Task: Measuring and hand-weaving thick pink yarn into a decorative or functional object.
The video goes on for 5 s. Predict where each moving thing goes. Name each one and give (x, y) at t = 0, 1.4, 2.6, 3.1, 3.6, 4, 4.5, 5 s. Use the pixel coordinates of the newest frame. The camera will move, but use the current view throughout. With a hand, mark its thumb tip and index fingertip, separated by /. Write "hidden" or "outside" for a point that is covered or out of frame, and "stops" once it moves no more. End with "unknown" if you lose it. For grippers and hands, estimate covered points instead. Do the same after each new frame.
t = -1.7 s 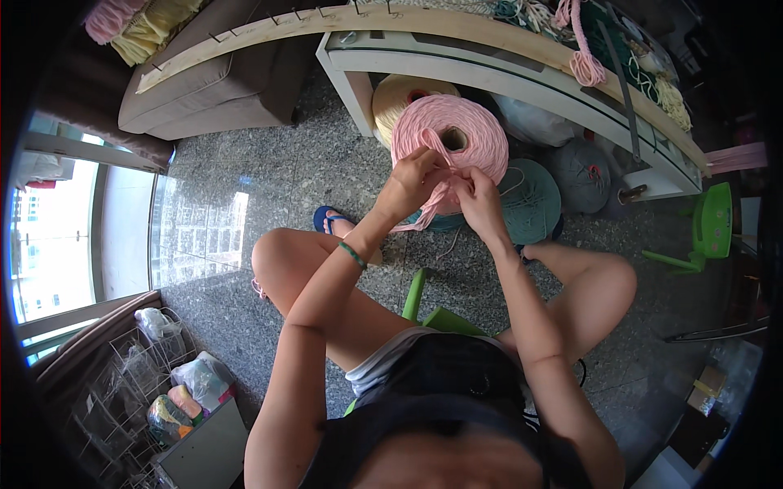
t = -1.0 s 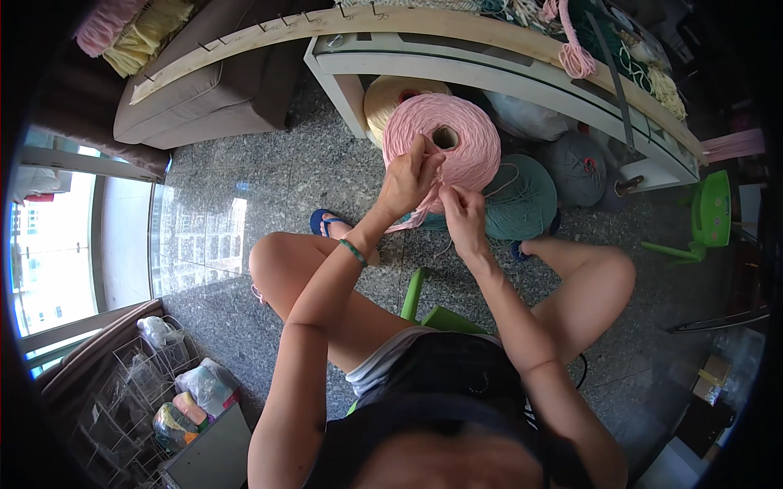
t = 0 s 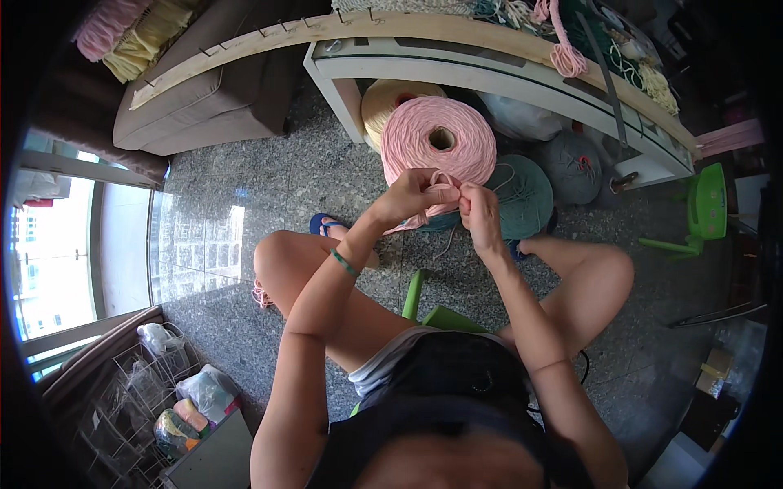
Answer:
bundle of pink yarn strands: (438, 196) (437, 194) (419, 214) (409, 212) (411, 200) (413, 199) (412, 204) (447, 193)
left hand: (454, 191)/(452, 194) (444, 168)/(450, 173) (419, 150)/(419, 152) (397, 165)/(396, 155) (405, 161)/(402, 150) (416, 167)/(405, 156) (414, 171)/(413, 159) (418, 162)/(446, 169)
right hand: (468, 186)/(471, 209) (450, 190)/(458, 207) (414, 185)/(417, 187) (406, 161)/(411, 164) (404, 147)/(414, 153) (407, 152)/(416, 161) (412, 160)/(419, 165) (465, 165)/(454, 173)

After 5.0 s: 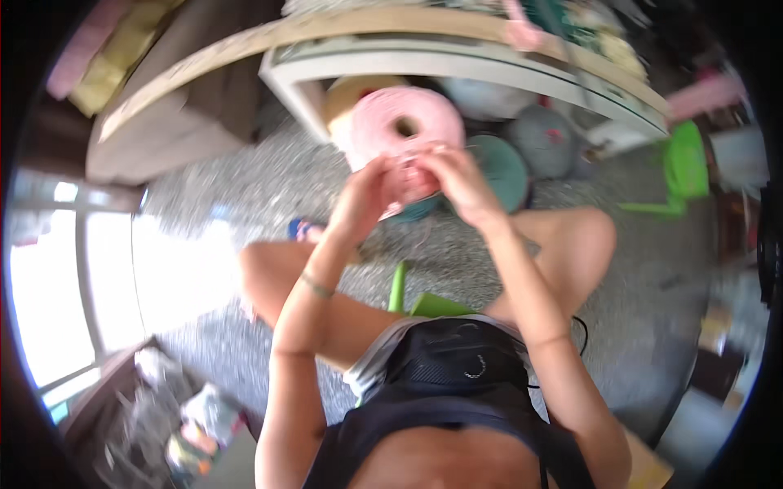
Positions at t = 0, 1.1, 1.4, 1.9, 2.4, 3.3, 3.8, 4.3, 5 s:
bundle of pink yarn strands: (407, 183) (402, 180) (400, 183) (408, 201) (453, 225) (589, 237) (457, 48) (497, 270) (450, 269)
left hand: (376, 158)/(404, 160) (389, 161)/(408, 163) (385, 160)/(404, 159) (366, 145)/(378, 145) (332, 135)/(345, 136) (515, 269)/(511, 249) (181, 141)/(178, 136) (279, 247)/(273, 238) (434, 264)/(438, 246)
right hand: (421, 153)/(412, 162) (433, 154)/(430, 158) (426, 171)/(419, 172) (420, 209)/(411, 222) (523, 286)/(504, 282) unknown

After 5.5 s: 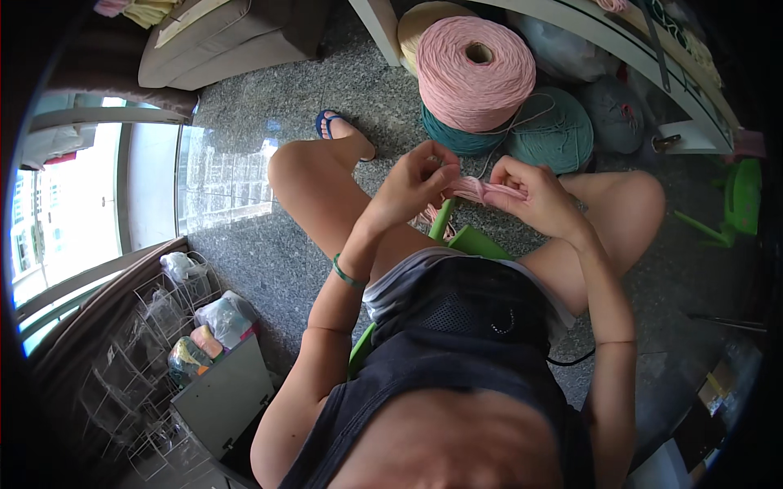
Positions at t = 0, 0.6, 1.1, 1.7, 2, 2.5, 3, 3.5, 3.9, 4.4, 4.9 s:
bundle of pink yarn strands: (471, 191) (477, 189) (464, 188) (480, 169) (479, 175) (477, 185) (469, 181) (467, 173) (463, 173) (455, 171) (452, 171)
left hand: (456, 168)/(458, 172) (460, 189)/(465, 183) (458, 177)/(465, 158) (474, 177)/(466, 161) (474, 174)/(471, 170) (462, 169)/(466, 173) (457, 162)/(463, 168) (441, 148)/(455, 157) (437, 147)/(452, 153) (430, 144)/(445, 152) (430, 146)/(443, 152)
right hand: (495, 196)/(499, 190) (499, 165)/(483, 173) (478, 188)/(472, 180) (496, 159)/(485, 167) (500, 161)/(497, 163) (495, 183)/(495, 184) (494, 183)/(493, 180) (495, 181)/(496, 168) (482, 182)/(481, 170) (475, 176)/(482, 145) (484, 177)/(490, 142)

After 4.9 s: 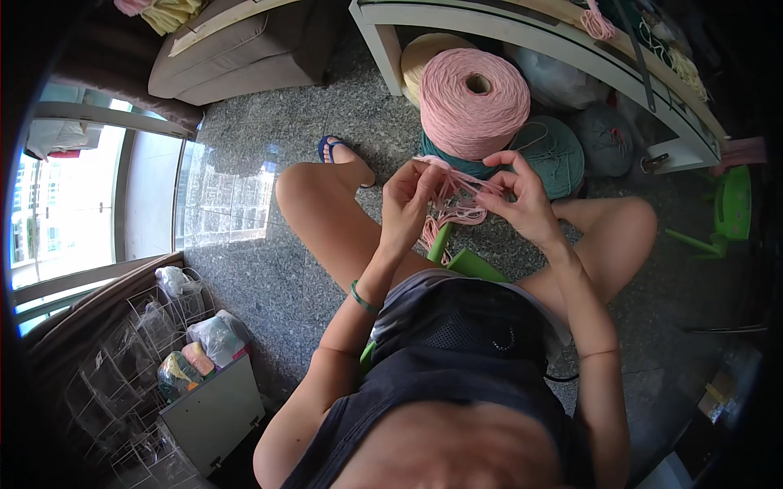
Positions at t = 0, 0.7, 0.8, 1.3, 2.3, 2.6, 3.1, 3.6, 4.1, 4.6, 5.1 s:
bundle of pink yarn strands: (453, 193) (467, 204) (478, 203) (472, 202) (465, 199) (469, 204) (481, 193) (468, 201) stops
left hand: (433, 169)/(444, 176) (452, 178)/(460, 183) (470, 191)/(476, 190) (466, 181)/(486, 189) (449, 180)/(455, 184) (458, 187)/(466, 195) (479, 201)/(491, 211) (456, 178)/(480, 191) (459, 185)/(476, 188) (467, 198)/(470, 203) (461, 194)/(457, 188)
right hand: (482, 199)/(488, 166) (531, 189)/(515, 156) (520, 171)/(504, 147) (503, 117)/(498, 111) (489, 200)/(492, 191) (541, 202)/(535, 187) (492, 86)/(492, 79) (488, 175)/(487, 180) (486, 192)/(488, 197) (477, 183)/(466, 190) (472, 180)/(473, 177)

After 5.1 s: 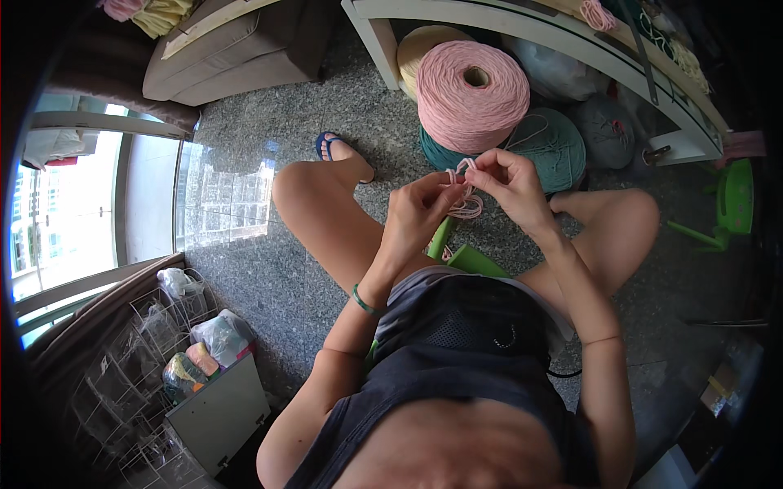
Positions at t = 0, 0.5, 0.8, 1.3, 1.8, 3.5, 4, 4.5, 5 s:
bundle of pink yarn strands: (464, 198) (464, 190) (465, 176) (472, 172) (480, 170) (513, 96) (433, 191) (280, 128) (481, 174)
left hand: (460, 190)/(456, 183) (442, 161)/(458, 162) (449, 160)/(469, 165) (446, 155)/(480, 153) (484, 164)/(499, 167) unknown
right hand: (470, 175)/(471, 173) (469, 156)/(467, 158) (471, 147)/(475, 150) (492, 139)/(489, 142) (492, 146)/(486, 153) (699, 157)/(692, 154) (731, 208)/(729, 201) (696, 225)/(694, 211) (541, 146)/(532, 153)

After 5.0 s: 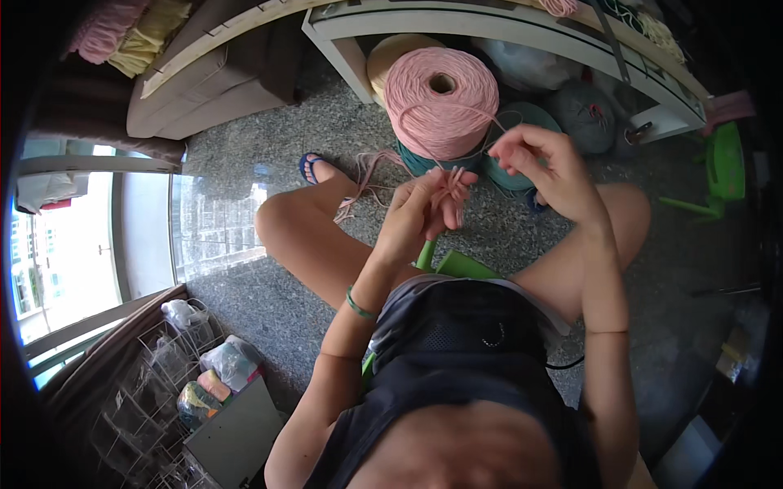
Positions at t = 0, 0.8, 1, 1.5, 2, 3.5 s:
bundle of pink yarn strands: (450, 186) (416, 192) (440, 183) (493, 180) (512, 169) (389, 179)
left hand: (440, 171)/(471, 181) (465, 192)/(484, 212) (444, 171)/(475, 192) (423, 158)/(463, 157) (366, 134)/(406, 126) (353, 136)/(397, 132)
right hand: (507, 150)/(500, 158) (434, 195)/(444, 195) (474, 180)/(477, 189) (747, 235)/(741, 228) (742, 263)/(739, 253) (397, 248)/(390, 235)

